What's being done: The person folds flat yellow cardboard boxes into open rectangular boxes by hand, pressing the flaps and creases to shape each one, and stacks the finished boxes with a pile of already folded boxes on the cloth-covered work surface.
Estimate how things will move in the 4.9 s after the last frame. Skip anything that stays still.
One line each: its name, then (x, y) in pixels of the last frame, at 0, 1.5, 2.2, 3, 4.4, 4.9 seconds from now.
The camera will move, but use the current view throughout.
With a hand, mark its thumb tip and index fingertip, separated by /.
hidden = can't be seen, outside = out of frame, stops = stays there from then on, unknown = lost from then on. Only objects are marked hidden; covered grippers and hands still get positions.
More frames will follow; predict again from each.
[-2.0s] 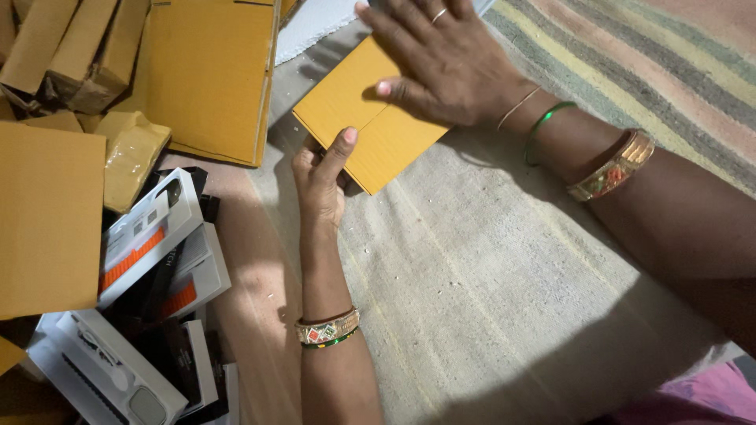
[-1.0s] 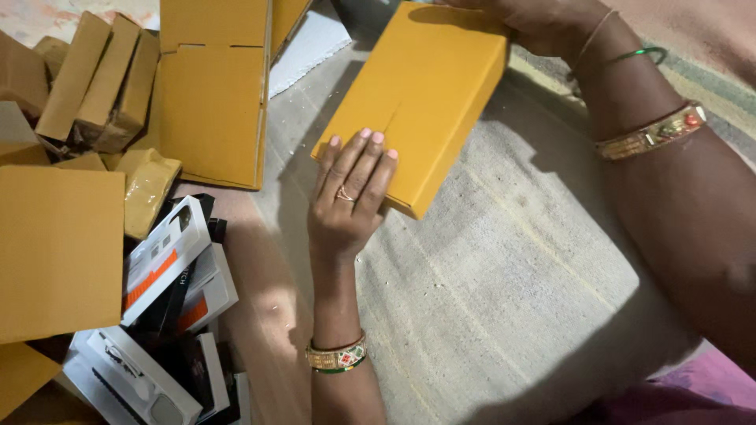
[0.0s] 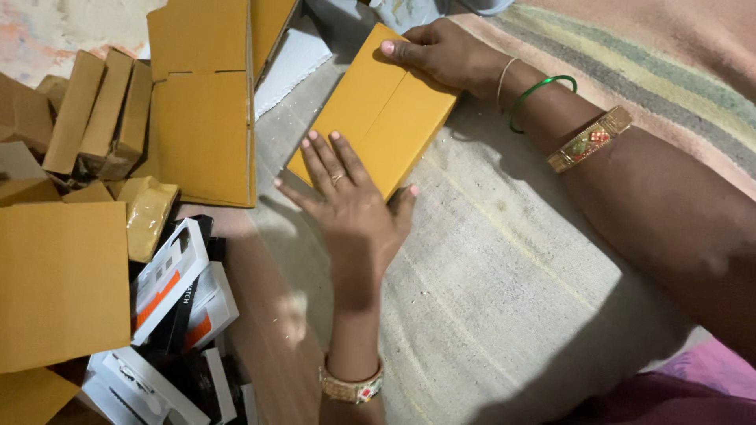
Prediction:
yellow cardboard box: (376, 116) (380, 118) (370, 138) (376, 149) (372, 117) (361, 130)
left hand: (413, 180)/(330, 134) (406, 186)/(295, 139) (342, 171)/(333, 157) (342, 173)/(338, 160) (414, 169)/(298, 111) (448, 122)/(355, 43)
right hand: (382, 51)/(390, 53) (388, 46)/(401, 58) (377, 63)/(388, 62) (384, 106)/(357, 76) (375, 86)/(361, 56) (388, 74)/(373, 41)

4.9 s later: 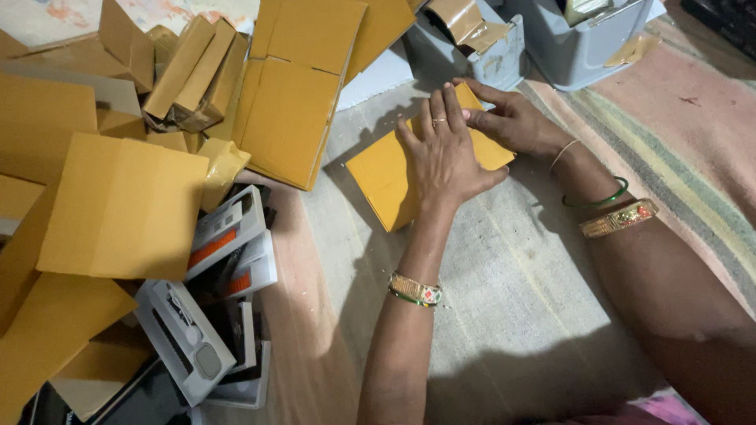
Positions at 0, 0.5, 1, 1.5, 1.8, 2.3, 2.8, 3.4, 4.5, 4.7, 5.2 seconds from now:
yellow cardboard box: (425, 156) (440, 152) (425, 160) (422, 165) (421, 163) (419, 165) (429, 164) (423, 162) outside outside (57, 9)
left hand: (502, 171)/(445, 85) (450, 209)/(374, 138) (379, 180)/(351, 165) (377, 184)/(350, 169) (375, 180)/(351, 164) (374, 177)/(359, 165) (372, 180)/(354, 168) (371, 180)/(357, 165) outside outside (91, 64)/(44, 32)
right hand: (463, 117)/(457, 83) (460, 120)/(454, 87) (464, 109)/(453, 84) (463, 118)/(461, 86) (462, 112)/(457, 83) (435, 138)/(438, 95) (394, 192)/(392, 138) (453, 106)/(456, 80) (444, 140)/(444, 126) (445, 148)/(451, 139) (450, 155)/(449, 135)

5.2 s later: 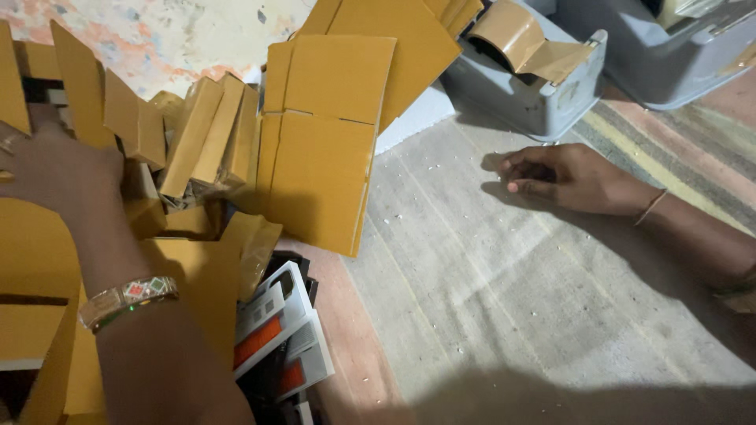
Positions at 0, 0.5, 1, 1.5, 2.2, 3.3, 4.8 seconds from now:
yellow cardboard box: (50, 94) (62, 137) stops
yellow foldable cardboard box: (325, 139) (328, 136) (301, 102) (435, 151) (391, 151) (504, 218) (540, 223)
left hand: (93, 145)/(38, 120) (394, 183)/(340, 120) (311, 190)/(288, 161) (380, 222)/(327, 210) (306, 257)/(297, 233) (407, 335)/(377, 251) (470, 276)/(452, 247)
right hand: (514, 190)/(504, 164) (505, 188)/(499, 163) (500, 174)/(490, 154) (522, 149)/(543, 109) (506, 159)/(510, 67) (587, 85)/(545, 95) (564, 180)/(542, 85)

